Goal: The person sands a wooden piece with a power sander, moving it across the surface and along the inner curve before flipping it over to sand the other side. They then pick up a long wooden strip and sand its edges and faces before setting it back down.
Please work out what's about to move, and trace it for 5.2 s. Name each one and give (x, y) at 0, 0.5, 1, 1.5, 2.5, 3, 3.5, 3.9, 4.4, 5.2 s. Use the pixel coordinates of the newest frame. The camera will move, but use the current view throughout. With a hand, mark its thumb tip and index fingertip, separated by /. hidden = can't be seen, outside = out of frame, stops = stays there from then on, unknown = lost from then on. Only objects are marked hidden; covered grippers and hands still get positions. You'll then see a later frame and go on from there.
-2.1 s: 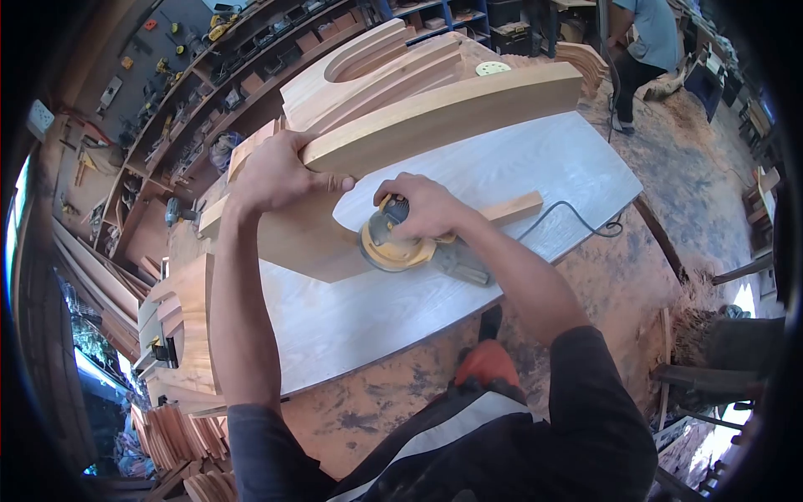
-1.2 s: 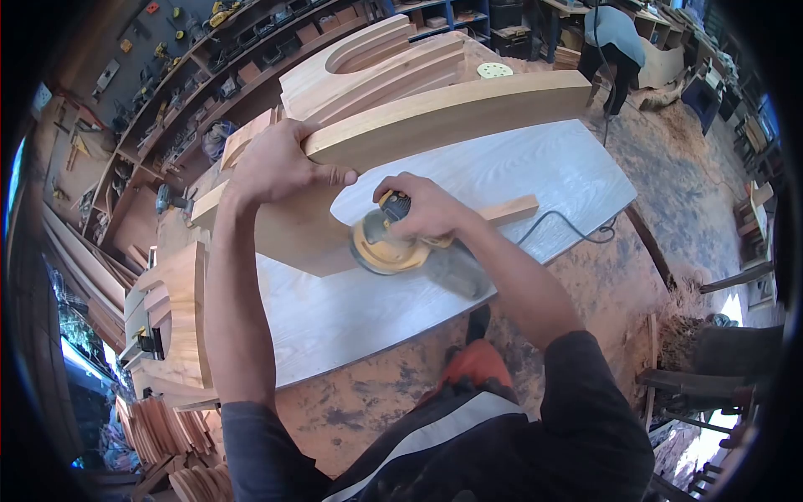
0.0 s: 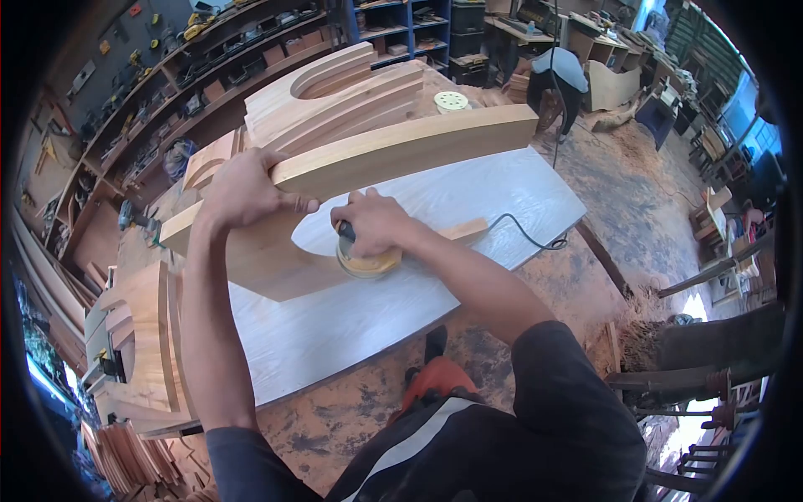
yellow and black orbital sander: (368, 250) (377, 257) (389, 252) (378, 254) (438, 230) (484, 220) (380, 248) (409, 235) (375, 246) (348, 259)
right hand: (358, 247)/(340, 222) (362, 257)/(346, 231) (378, 245)/(361, 224) (370, 247)/(352, 228) (427, 220)/(417, 194) (476, 209)/(473, 182) (368, 235)/(356, 212) (394, 224)/(386, 197) (362, 236)/(351, 211) (349, 260)/(334, 233)

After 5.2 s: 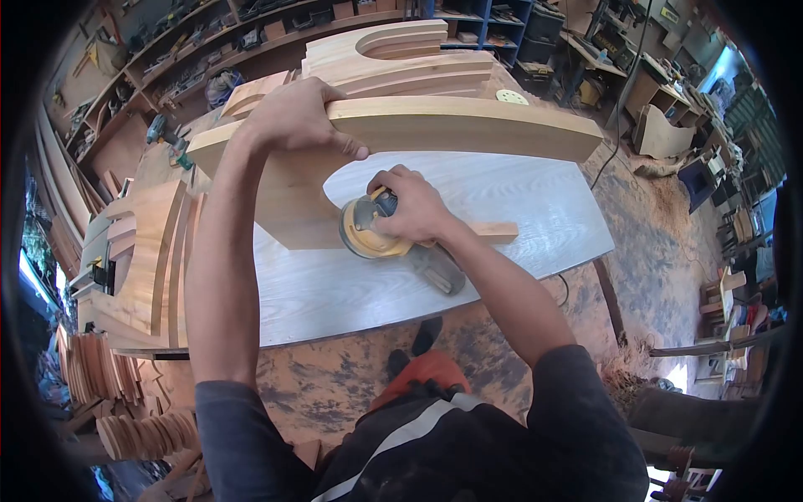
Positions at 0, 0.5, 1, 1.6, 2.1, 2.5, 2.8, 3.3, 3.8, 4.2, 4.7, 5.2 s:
yellow and black orbital sander: (379, 225) (384, 229) (430, 222) (492, 221) (493, 224) (425, 223) (440, 219) (513, 218) (435, 217) (449, 216) (504, 225) (428, 224)
left hand: (364, 160)/(346, 119) (359, 157)/(343, 118) (359, 163)/(345, 118) (359, 161)/(344, 106) (359, 154)/(344, 100) (359, 155)/(345, 104) (364, 158)/(347, 116) stops
right hand: (380, 226)/(372, 195) (381, 227)/(372, 198) (421, 208)/(413, 184) (486, 208)/(487, 182) (490, 207)/(490, 181) (416, 206)/(412, 179) (430, 203)/(427, 177) (511, 200)/(512, 176) (423, 197)/(422, 173) (440, 197)/(439, 172) (499, 207)/(502, 181) (420, 205)/(415, 179)

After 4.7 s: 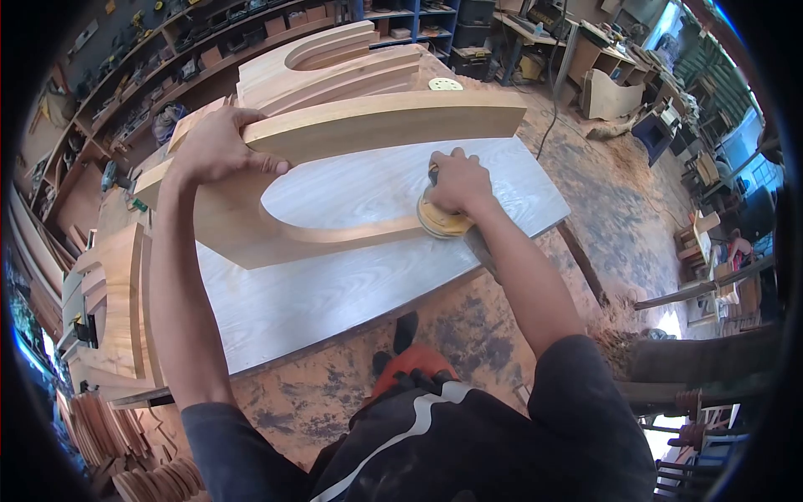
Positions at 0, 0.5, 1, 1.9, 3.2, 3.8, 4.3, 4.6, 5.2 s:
U-shaped wooden piece: (235, 203) (237, 203) (237, 204) (234, 210) (230, 217) (232, 222) stops
yellow and black orbital sander: (445, 210) (368, 222) (343, 227) (307, 205) (307, 220) (305, 218) (301, 217) (298, 215) (310, 226)
left hand: (284, 178)/(266, 127) (282, 177)/(266, 133) (285, 177)/(267, 135) (285, 173)/(265, 144) (279, 177)/(258, 152) (276, 182)/(257, 158) (274, 184)/(257, 158) (277, 177)/(259, 154) (275, 181)/(253, 157)
right hand: (436, 193)/(436, 167) (356, 205)/(349, 181) (331, 222)/(322, 192) (311, 197)/(315, 166) (313, 223)/(307, 195) (310, 223)/(305, 199) (307, 217)/(304, 188) (304, 215)/(299, 185) (307, 226)/(299, 206)

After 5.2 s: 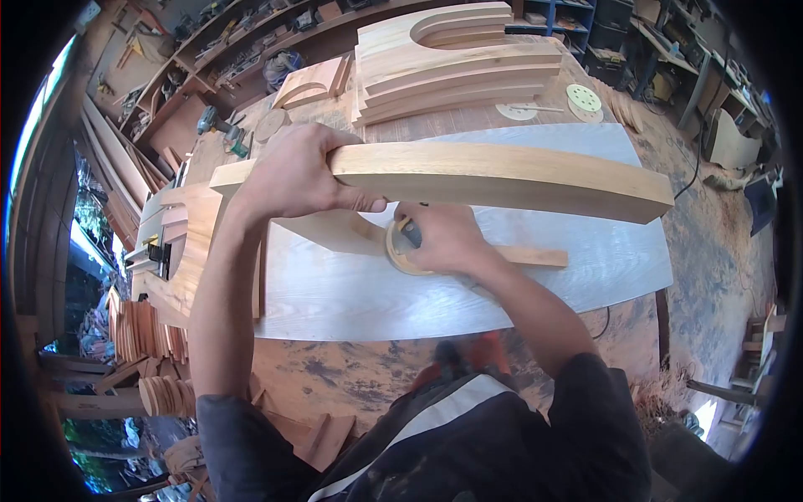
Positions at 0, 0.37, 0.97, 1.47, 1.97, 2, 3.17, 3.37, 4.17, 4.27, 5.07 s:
U-shaped wooden piece: (329, 223) (325, 226) (332, 324) (374, 255) (374, 235) (373, 235) (382, 242) stops
yellow and black orbital sander: (414, 245) (426, 284) (594, 405) (585, 405) (572, 291) (571, 288) (465, 291) (480, 287) (561, 267) (561, 267) (475, 293)
left hand: (381, 211)/(359, 169) (376, 226)/(355, 179) (385, 398)/(400, 375) (452, 338)/(450, 297) (457, 328)/(444, 283) (457, 328)/(443, 283) (490, 297)/(475, 269) (508, 297)/(489, 269) (573, 277)/(553, 252) (574, 277)/(554, 250) (502, 294)/(482, 279)
right hand: (411, 245)/(407, 218) (416, 283)/(403, 254) (580, 390)/(591, 372) (591, 410)/(607, 390) (575, 292)/(577, 262) (573, 290)/(575, 259) (456, 297)/(450, 266) (479, 294)/(468, 262) (558, 276)/(553, 244) (557, 274)/(552, 242) (471, 306)/(457, 271)

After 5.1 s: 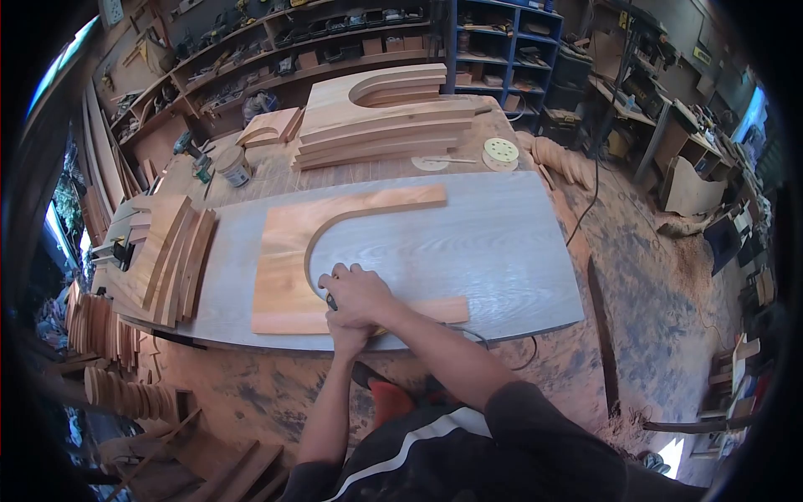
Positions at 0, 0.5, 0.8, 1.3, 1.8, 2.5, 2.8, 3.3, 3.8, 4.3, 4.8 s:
yellow and black orbital sander: (348, 307) (377, 304) (430, 296) (434, 293) (393, 301) (405, 289) (432, 293) (447, 281) (394, 307) (338, 305) (272, 300)
left hand: (378, 315)/(363, 301) (402, 312)/(384, 296) (455, 307)/(428, 279) (458, 302)/(428, 268) (416, 302)/(390, 274) (429, 294)/(403, 267) (455, 299)/(433, 269) (468, 292)/(446, 259) (419, 308)/(394, 279) (366, 310)/(344, 284) (298, 310)/(283, 282)
right hand: (335, 313)/(328, 285) (363, 310)/(357, 282) (409, 300)/(408, 271) (422, 298)/(413, 270) (381, 299)/(373, 282) (395, 290)/(385, 269) (421, 295)/(412, 273) (433, 285)/(427, 261) (380, 308)/(373, 286) (321, 309)/(317, 285) (252, 302)/(255, 279)

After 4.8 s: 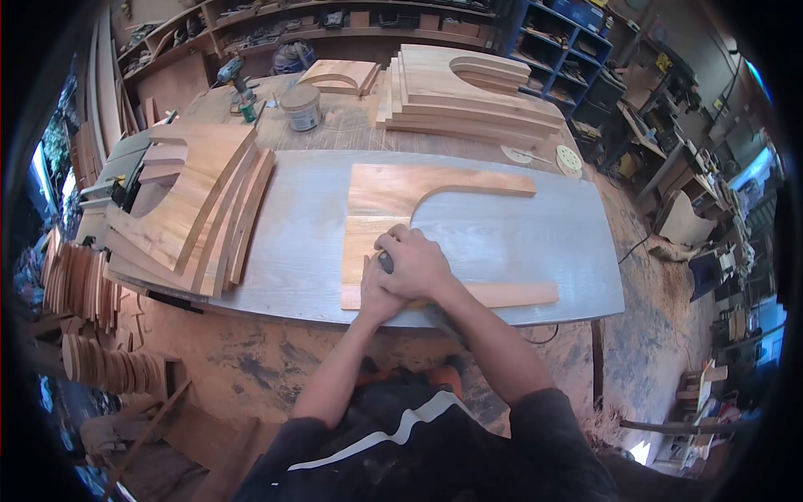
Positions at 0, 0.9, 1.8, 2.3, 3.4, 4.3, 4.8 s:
yellow and black orbital sander: (397, 271) (377, 282) (399, 248) (393, 251) (414, 255) (441, 261) (464, 277)
left hand: (421, 284)/(400, 251) (401, 292)/(382, 262) (365, 314)/(338, 275) stops
right hand: (381, 273)/(383, 244) (370, 278)/(372, 258) (397, 244)/(393, 220) (393, 249)/(390, 225) (413, 255)/(410, 231) (441, 260)/(439, 237) (465, 279)/(465, 256)

